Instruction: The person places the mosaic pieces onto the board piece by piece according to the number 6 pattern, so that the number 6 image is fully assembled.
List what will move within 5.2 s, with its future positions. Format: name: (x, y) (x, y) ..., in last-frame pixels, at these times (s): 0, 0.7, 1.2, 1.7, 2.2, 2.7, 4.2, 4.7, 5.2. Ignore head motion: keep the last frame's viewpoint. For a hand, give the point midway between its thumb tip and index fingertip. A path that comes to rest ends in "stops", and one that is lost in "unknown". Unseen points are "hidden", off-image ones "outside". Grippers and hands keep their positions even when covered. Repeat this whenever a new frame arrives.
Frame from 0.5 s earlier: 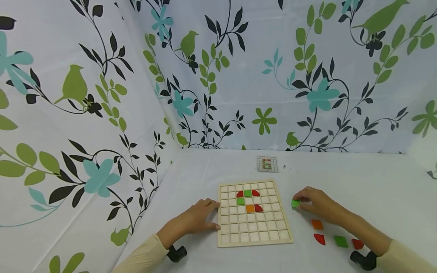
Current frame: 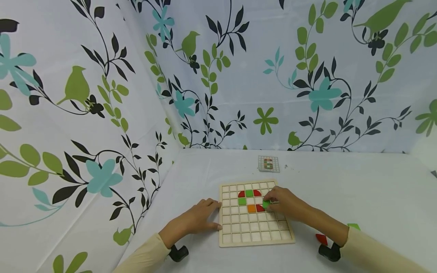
green square tile: (266, 205) (246, 208) stops
green square tile: (354, 227) (354, 227) (354, 227) (354, 227) (354, 227) (354, 227) (355, 227) (350, 223) (317, 211)
right hand: (261, 205) (242, 210) (238, 211) (234, 212) (254, 200) (306, 198) (349, 226) (344, 223) (312, 212)

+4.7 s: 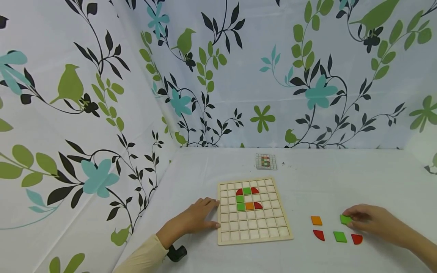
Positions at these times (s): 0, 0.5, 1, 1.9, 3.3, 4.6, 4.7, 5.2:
green square tile: (346, 219) (314, 208) (278, 210) (263, 214) stops
right hand: (340, 219) (309, 209) (272, 210) (258, 215) (275, 207) (347, 236) stops

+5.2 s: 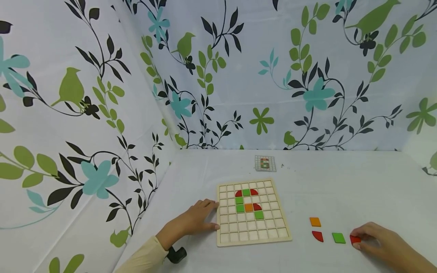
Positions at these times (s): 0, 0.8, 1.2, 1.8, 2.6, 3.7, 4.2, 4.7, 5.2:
red quarter-circle tile: (355, 240) (324, 219) (292, 217) (264, 222) (260, 224) stops
right hand: (347, 239) (317, 222) (285, 219) (258, 224) (255, 226) (301, 205) (335, 226) (333, 236) (333, 237)

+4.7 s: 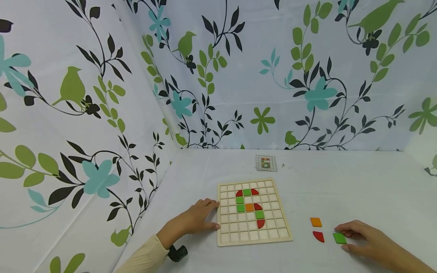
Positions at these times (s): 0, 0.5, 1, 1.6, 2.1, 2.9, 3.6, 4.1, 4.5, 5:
green square tile: (339, 238) (339, 238) (333, 226) (286, 212) (259, 220) (253, 225) stops
right hand: (334, 237) (334, 237) (329, 228) (281, 213) (253, 221) (248, 226) (246, 226) (265, 216) (296, 222) (312, 235)

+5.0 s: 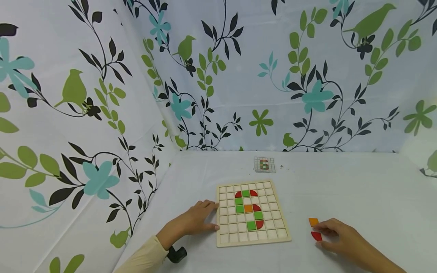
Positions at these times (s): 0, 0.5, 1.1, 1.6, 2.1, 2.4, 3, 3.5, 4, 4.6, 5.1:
red quarter-circle tile: (317, 236) (315, 237) (307, 229) (272, 220) (246, 223) (242, 225) stops
right hand: (310, 236) (310, 238) (301, 230) (266, 222) (242, 226) (237, 229) (236, 228) (235, 228) (239, 223) (286, 209) (308, 220)

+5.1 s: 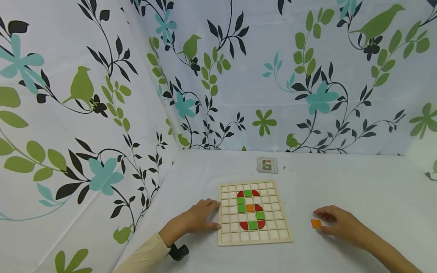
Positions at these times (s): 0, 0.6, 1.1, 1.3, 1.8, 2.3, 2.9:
orange square tile: (316, 224) (316, 222) (296, 215) (282, 213) (253, 216) (246, 217) (242, 217)
right hand: (310, 221) (310, 223) (291, 216) (277, 214) (249, 218) (242, 218) (240, 217)

